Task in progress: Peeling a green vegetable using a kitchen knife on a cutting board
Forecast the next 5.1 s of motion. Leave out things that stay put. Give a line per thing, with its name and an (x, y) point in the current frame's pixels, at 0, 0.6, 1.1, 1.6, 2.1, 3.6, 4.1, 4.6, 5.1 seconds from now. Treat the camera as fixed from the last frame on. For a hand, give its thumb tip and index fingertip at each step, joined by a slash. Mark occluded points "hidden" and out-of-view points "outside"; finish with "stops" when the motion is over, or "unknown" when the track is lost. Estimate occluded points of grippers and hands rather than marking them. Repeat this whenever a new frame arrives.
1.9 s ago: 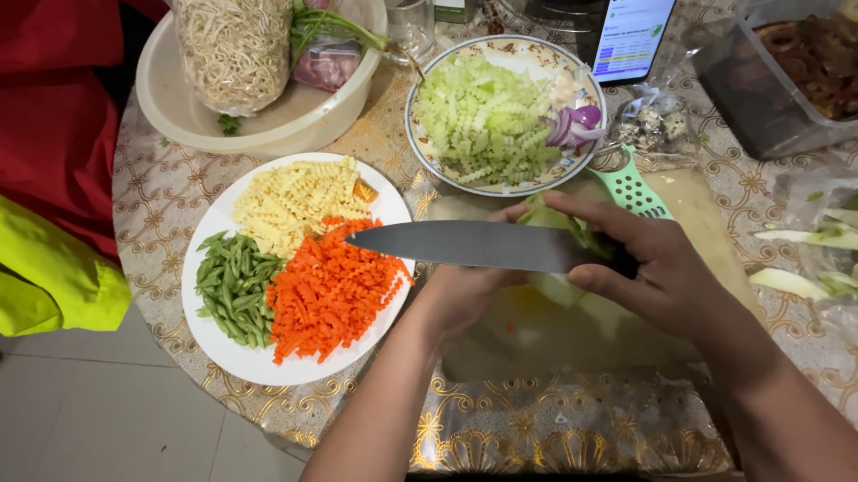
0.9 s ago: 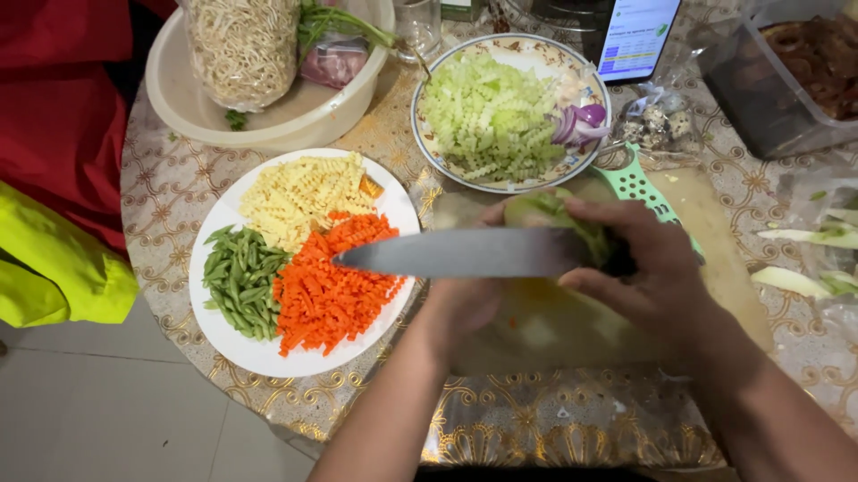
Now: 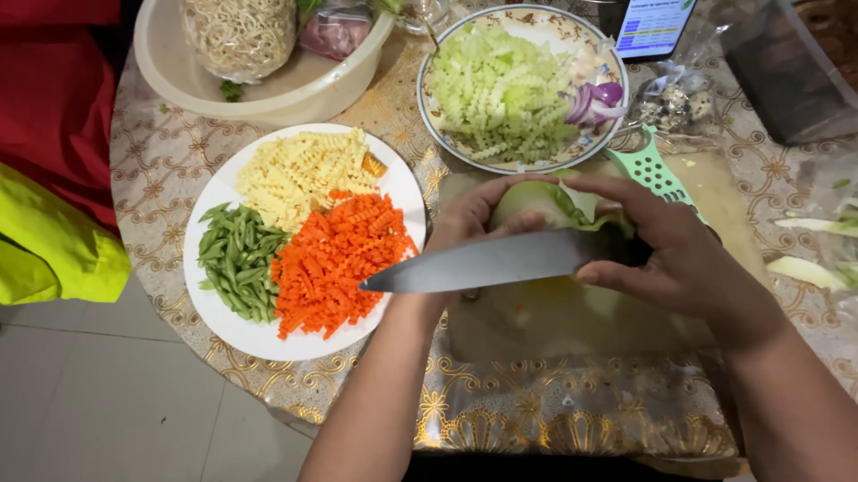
kitchen knife with black handle: (550, 252) (539, 249) (545, 212) (630, 211) (644, 183) (528, 238) (525, 242) (519, 228) (519, 222)
green chayote piece: (534, 212) (547, 223) (542, 227) (530, 206) (539, 202) (524, 188) (519, 190) (523, 186) (531, 190)
left hand: (543, 216)/(554, 183) (555, 249)/(567, 197) (564, 247)/(558, 206) (502, 176)/(534, 156) (517, 197)/(565, 168) (501, 182)/(504, 153) (500, 176)/(497, 149) (507, 182)/(508, 159) (520, 192)/(523, 167)
right hand: (580, 277)/(569, 185) (569, 270)/(552, 208) (582, 240)/(575, 211) (628, 203)/(604, 157) (676, 173)/(644, 132) (566, 270)/(547, 209) (565, 270)/(540, 190) (554, 264)/(549, 178) (555, 258)/(554, 189)

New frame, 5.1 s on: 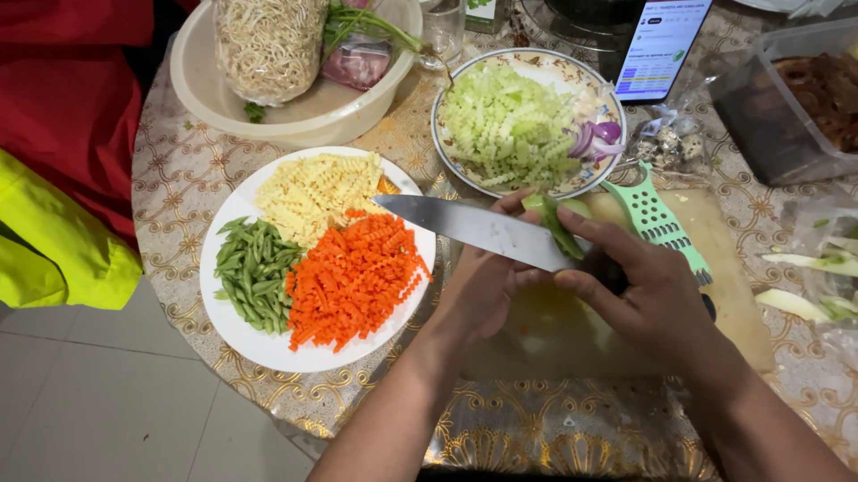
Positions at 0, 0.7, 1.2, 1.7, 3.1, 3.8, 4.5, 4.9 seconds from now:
kitchen knife with black handle: (531, 245) (537, 246) (548, 242) (551, 260) (563, 248) (641, 196) (539, 255) (547, 237)
green chayote piece: (542, 216) (560, 218) (580, 223) (586, 235) (596, 229) (555, 226) (526, 209) (550, 210)
left hand: (533, 217)/(535, 194) (549, 244)/(557, 195) (583, 269)/(582, 193) (595, 283)/(594, 206) (597, 277)/(595, 194) (544, 239)/(549, 174) (521, 218)/(515, 165) (540, 238)/(541, 178)
right hand: (564, 279)/(564, 216) (570, 278)/(573, 195) (582, 278)/(584, 211) (590, 292)/(589, 215) (611, 273)/(596, 232) (658, 222)/(644, 171) (575, 291)/(565, 212) (582, 283)/(578, 227)

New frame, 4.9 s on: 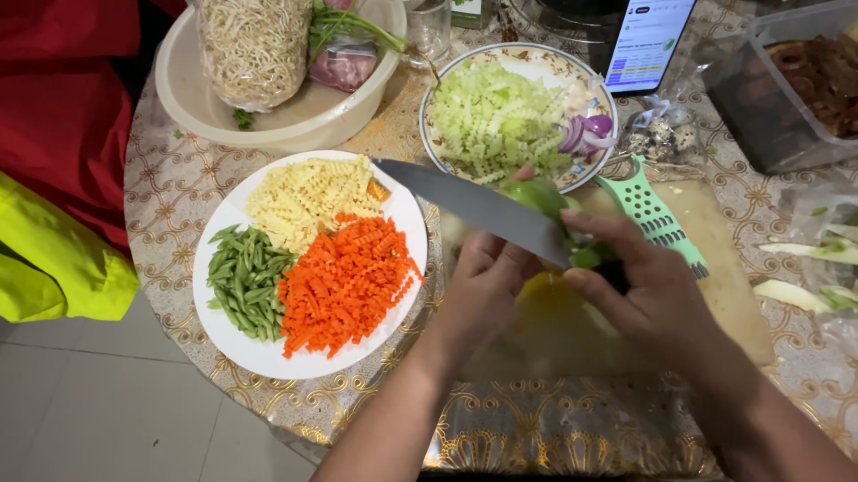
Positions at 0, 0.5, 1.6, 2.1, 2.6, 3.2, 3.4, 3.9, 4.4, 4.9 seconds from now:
kitchen knife with black handle: (536, 233) (531, 262) (529, 258) (528, 247) (543, 242) (625, 211) (536, 246) (525, 251) (529, 237) (549, 226)
green chayote piece: (536, 205) (528, 211) (522, 209) (535, 213) (559, 219) (554, 233) (518, 202) (509, 202) (522, 199) (559, 218)
left hand: (526, 234)/(527, 173) (509, 216)/(517, 162) (517, 223)/(513, 167) (541, 237)/(536, 175) (558, 257)/(561, 192) (540, 240)/(535, 170) (515, 225)/(490, 159) (507, 219)/(481, 159) (518, 229)/(505, 168) (547, 249)/(544, 180)
right hand: (572, 278)/(567, 221) (570, 295)/(566, 199) (564, 289)/(559, 201) (563, 280)/(563, 199) (576, 276)/(579, 209) (633, 230)/(623, 157) (577, 283)/(569, 201) (558, 288)/(554, 202) (560, 275)/(561, 197) (582, 266)/(576, 193)

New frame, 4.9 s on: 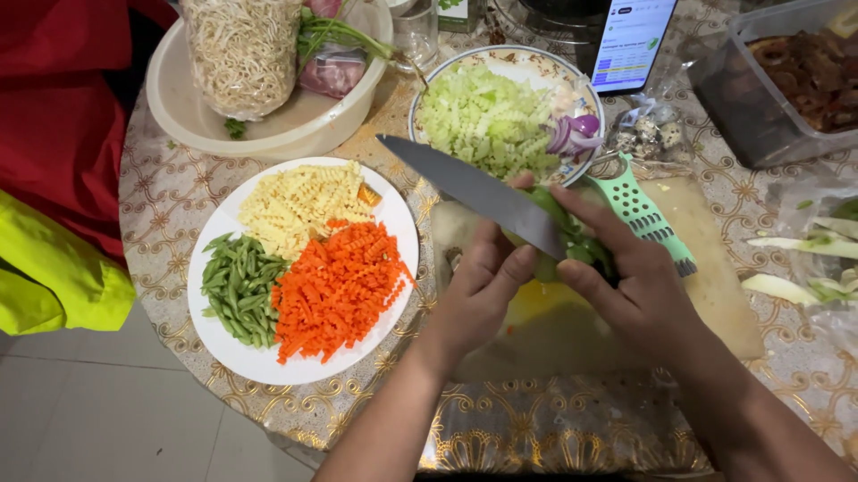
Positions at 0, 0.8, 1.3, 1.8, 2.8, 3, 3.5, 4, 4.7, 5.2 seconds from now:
kitchen knife with black handle: (534, 225) (509, 253) (506, 246) (517, 235) (594, 222) (616, 202) (617, 231) (522, 252) (516, 247) (518, 234)
green chayote piece: (542, 217) (489, 202) (493, 201) (508, 206) (533, 229) (516, 217) (524, 217) (500, 200) (512, 206) (524, 208)
left hand: (530, 248)/(527, 179) (479, 215)/(465, 161) (480, 225)/(456, 167) (501, 235)/(481, 171) (527, 250)/(518, 177) (499, 228)/(503, 172) (510, 226)/(498, 178) (481, 209)/(469, 173) (489, 220)/(482, 180) (506, 229)/(506, 189)
right hand: (566, 264)/(559, 192) (539, 286)/(537, 210) (535, 285)/(534, 208) (543, 275)/(546, 195) (602, 223)/(583, 189) (650, 226)/(603, 181) (621, 243)/(601, 175) (543, 286)/(550, 206) (540, 283)/(546, 201) (546, 270)/(552, 200)

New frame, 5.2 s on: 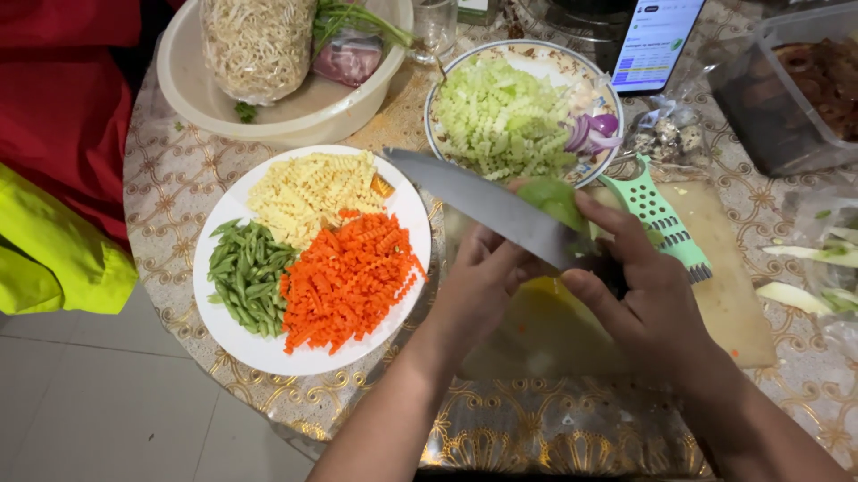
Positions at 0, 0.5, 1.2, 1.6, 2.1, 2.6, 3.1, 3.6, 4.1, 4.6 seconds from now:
kitchen knife with black handle: (543, 236) (551, 266) (550, 247) (562, 243) (622, 227) (548, 272) (560, 258) (541, 273) (542, 263) (544, 254)
green chayote piece: (550, 209) (558, 226) (571, 237) (577, 252) (574, 259) (534, 219) (557, 228) (531, 221) (522, 212) (544, 221)
left hand: (531, 230)/(530, 189) (549, 246)/(547, 196) (553, 251)/(557, 206) (566, 273)/(570, 245) (564, 275)/(561, 198) (511, 229)/(517, 185) (530, 257)/(540, 239) (508, 227)/(509, 187) (511, 235)/(497, 185) (523, 241)/(535, 208)
right hand: (571, 273)/(579, 202) (588, 300)/(591, 195) (577, 281)/(585, 214) (594, 276)/(588, 229) (647, 250)/(603, 220) (581, 300)/(575, 215) (596, 295)/(596, 201) (574, 302)/(569, 207) (570, 297)/(580, 202) (576, 293)/(581, 201)

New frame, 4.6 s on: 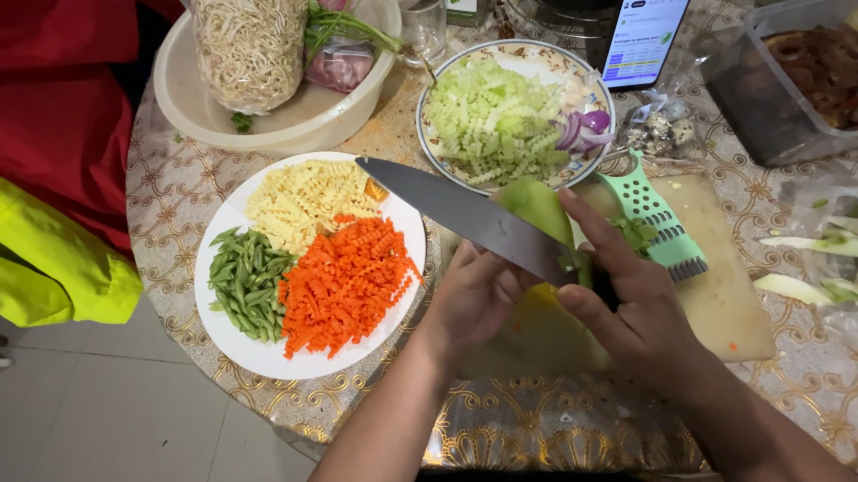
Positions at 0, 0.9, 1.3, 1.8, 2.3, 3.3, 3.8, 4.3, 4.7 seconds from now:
kitchen knife with black handle: (534, 250) (590, 217) (547, 252) (541, 245) (542, 249) (547, 249) (543, 240) (543, 225) (570, 197)
green chayote piece: (535, 217) (555, 245) (538, 219) (556, 230) (562, 244) (540, 215) (554, 222) (567, 236) (565, 241)
left hand: (515, 238)/(527, 204) (550, 292)/(539, 200) (529, 239)/(526, 188) (552, 262)/(546, 212) (564, 278)/(562, 222) (550, 261)/(535, 176) (562, 265)/(561, 198) (562, 276)/(554, 263) (571, 276)/(568, 201)
right hand: (566, 287)/(570, 196) (629, 273)/(602, 256) (572, 282)/(578, 192) (569, 275)/(570, 207) (573, 278)/(568, 220) (573, 278)/(569, 190) (575, 269)/(574, 202) (573, 255)/(563, 205) (599, 234)/(595, 224)

